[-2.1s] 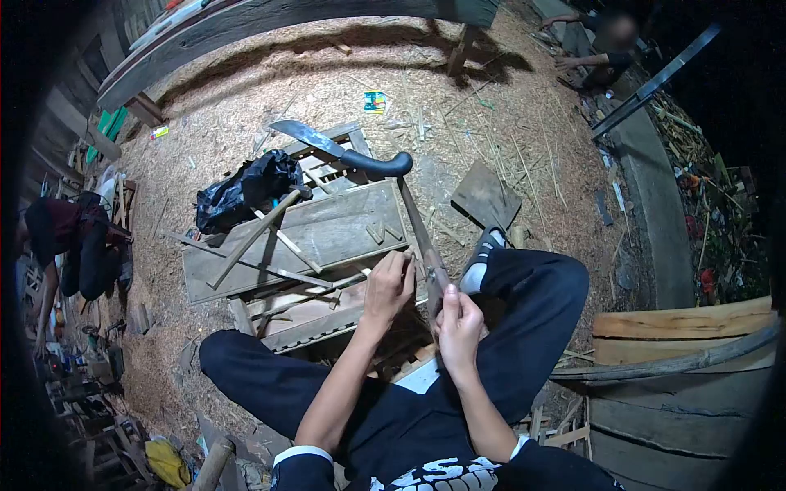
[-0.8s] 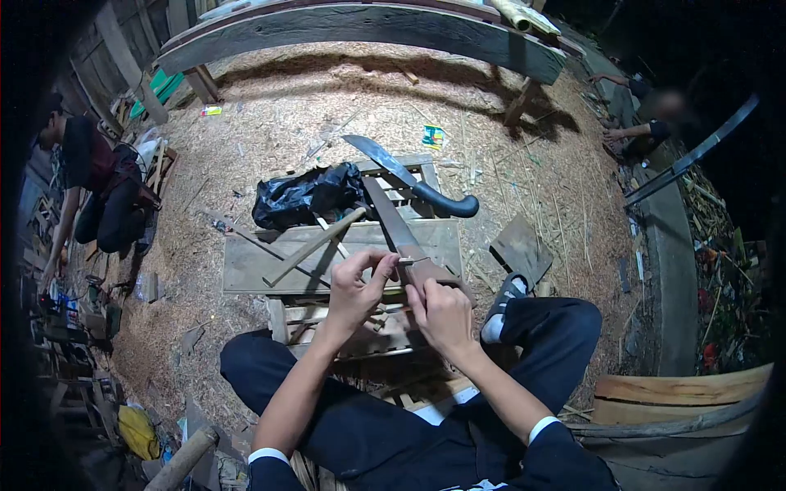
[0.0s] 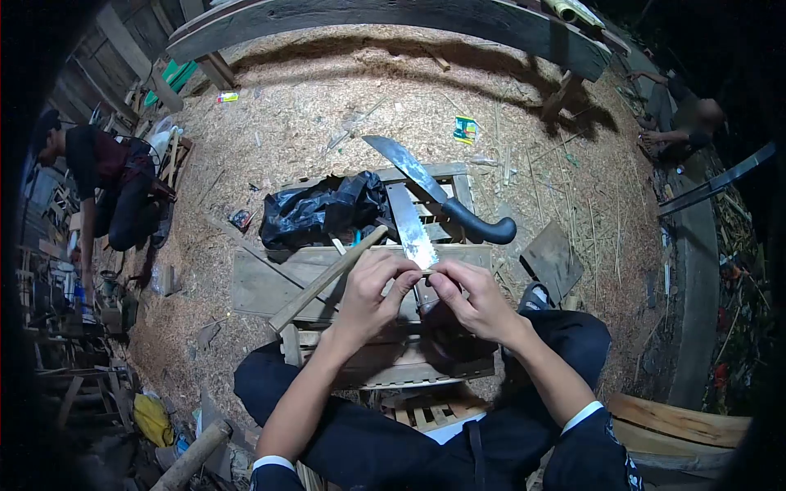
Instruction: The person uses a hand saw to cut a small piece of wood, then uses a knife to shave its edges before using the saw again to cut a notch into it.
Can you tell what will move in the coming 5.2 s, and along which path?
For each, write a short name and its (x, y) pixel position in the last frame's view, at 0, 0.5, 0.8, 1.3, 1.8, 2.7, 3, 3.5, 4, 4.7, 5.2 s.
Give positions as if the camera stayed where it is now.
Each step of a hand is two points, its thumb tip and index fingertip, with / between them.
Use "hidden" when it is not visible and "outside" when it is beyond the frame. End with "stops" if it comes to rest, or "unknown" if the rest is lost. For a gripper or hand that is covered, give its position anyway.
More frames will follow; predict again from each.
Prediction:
small piece of wood: (426, 273) (426, 288) (424, 290) (425, 299) (423, 299) (422, 282) (418, 275) (415, 276) (423, 283) (417, 288) (413, 294)
left hand: (418, 275)/(413, 267) (414, 293)/(419, 278) (412, 297)/(417, 283) (409, 304)/(413, 291) (411, 303)/(417, 287) (407, 285)/(411, 271) (405, 283)/(406, 266) (403, 284)/(407, 265) (408, 289)/(413, 277) (398, 295)/(404, 276) (389, 295)/(401, 271)
right hand: (434, 276)/(431, 273) (435, 290)/(437, 287) (431, 291)/(436, 290) (428, 299)/(431, 302) (425, 297)/(427, 304) (429, 278)/(427, 295) (427, 271)/(416, 285) (425, 271)/(416, 287) (430, 288)/(436, 277) (416, 290)/(427, 281) (416, 292)/(423, 284)

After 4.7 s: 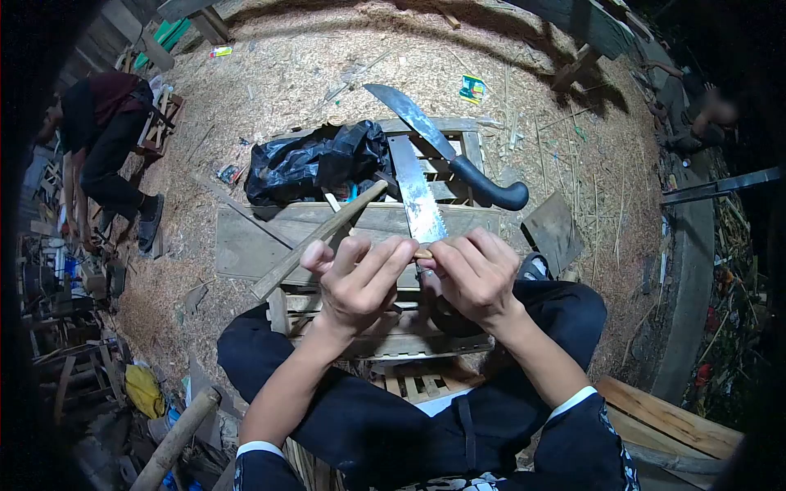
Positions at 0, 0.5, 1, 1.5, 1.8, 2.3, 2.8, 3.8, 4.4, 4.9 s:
small piece of wood: (422, 254) (418, 261) (443, 269) (433, 264) (428, 261) (421, 260) (415, 262) (424, 266) stops
left hand: (400, 260)/(408, 240) (389, 260)/(406, 234) (413, 278)/(430, 257) (429, 273)/(427, 255) (424, 266)/(422, 251) (419, 265)/(419, 250) (416, 263)/(411, 256) (421, 269)/(417, 263) (435, 278)/(426, 270) (423, 267)/(425, 263)
right hand: (421, 257)/(434, 246) (422, 259)/(431, 250) (451, 284)/(453, 275) (452, 277)/(457, 269) (446, 272)/(450, 264) (434, 274)/(440, 264) (428, 276)/(440, 268) (437, 280)/(446, 268) stops

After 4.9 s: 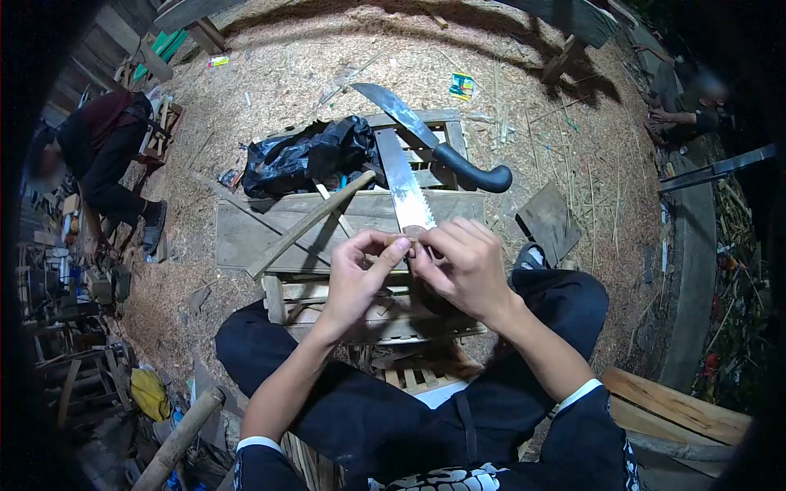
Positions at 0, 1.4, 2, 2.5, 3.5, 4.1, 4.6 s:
small piece of wood: (409, 245) (411, 242) (411, 241) (401, 238) (426, 252) (416, 243) (413, 244)
left hand: (404, 242)/(407, 241) (416, 246)/(414, 240) (413, 240)/(413, 243) (406, 246)/(403, 237) (416, 264)/(411, 246) (407, 254)/(414, 236) (405, 254)/(409, 238)
right hand: (421, 250)/(427, 242) (428, 260)/(431, 245) (411, 260)/(432, 253) (411, 257)/(427, 249) (439, 262)/(442, 244) (430, 240)/(426, 232) (420, 240)/(420, 237)

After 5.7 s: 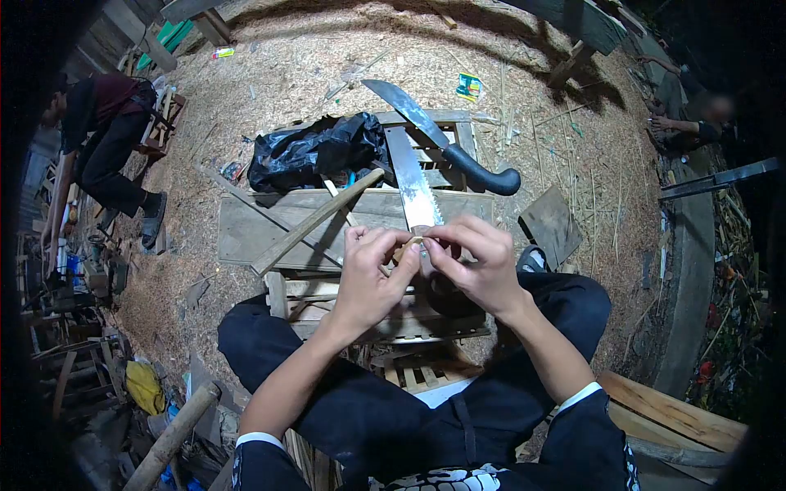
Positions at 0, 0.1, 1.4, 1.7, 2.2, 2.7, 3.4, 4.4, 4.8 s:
small piece of wood: (415, 241) (413, 247) (403, 228) (415, 248) (428, 267) (428, 251) (436, 252) (435, 257) (433, 266)
left hand: (416, 248)/(411, 241) (417, 249)/(411, 240) (409, 241)/(406, 223) (406, 248)/(405, 231) (420, 271)/(421, 251) (419, 262)/(423, 240) (426, 265)/(428, 242) (428, 266)/(430, 252) (431, 276)/(435, 259)
right hand: (432, 244)/(431, 229) (434, 246)/(432, 229) (423, 262)/(409, 225) (436, 257)/(434, 229) (435, 271)/(435, 255) (438, 257)/(438, 246) (440, 253)/(444, 256) (451, 270)/(452, 253) (450, 276)/(446, 260)

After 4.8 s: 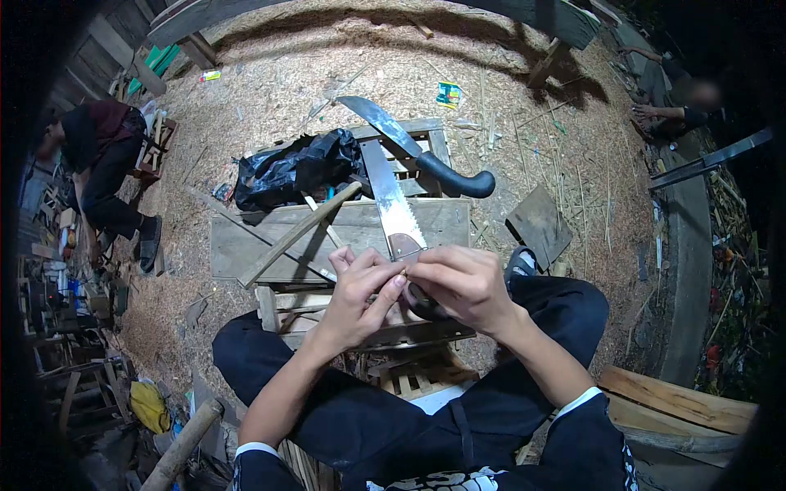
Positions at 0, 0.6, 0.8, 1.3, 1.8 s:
small piece of wood: (404, 270) (411, 264) (391, 255) (318, 297) hidden
left hand: (403, 280)/(407, 263) (404, 278)/(415, 252) (379, 263)/(388, 235) (312, 299)/(310, 289) (270, 322)/(267, 312)
right hand: (421, 279)/(414, 263) (430, 274)/(422, 259) (417, 267)/(421, 248) (387, 310)/(370, 285) (342, 333)/(330, 315)

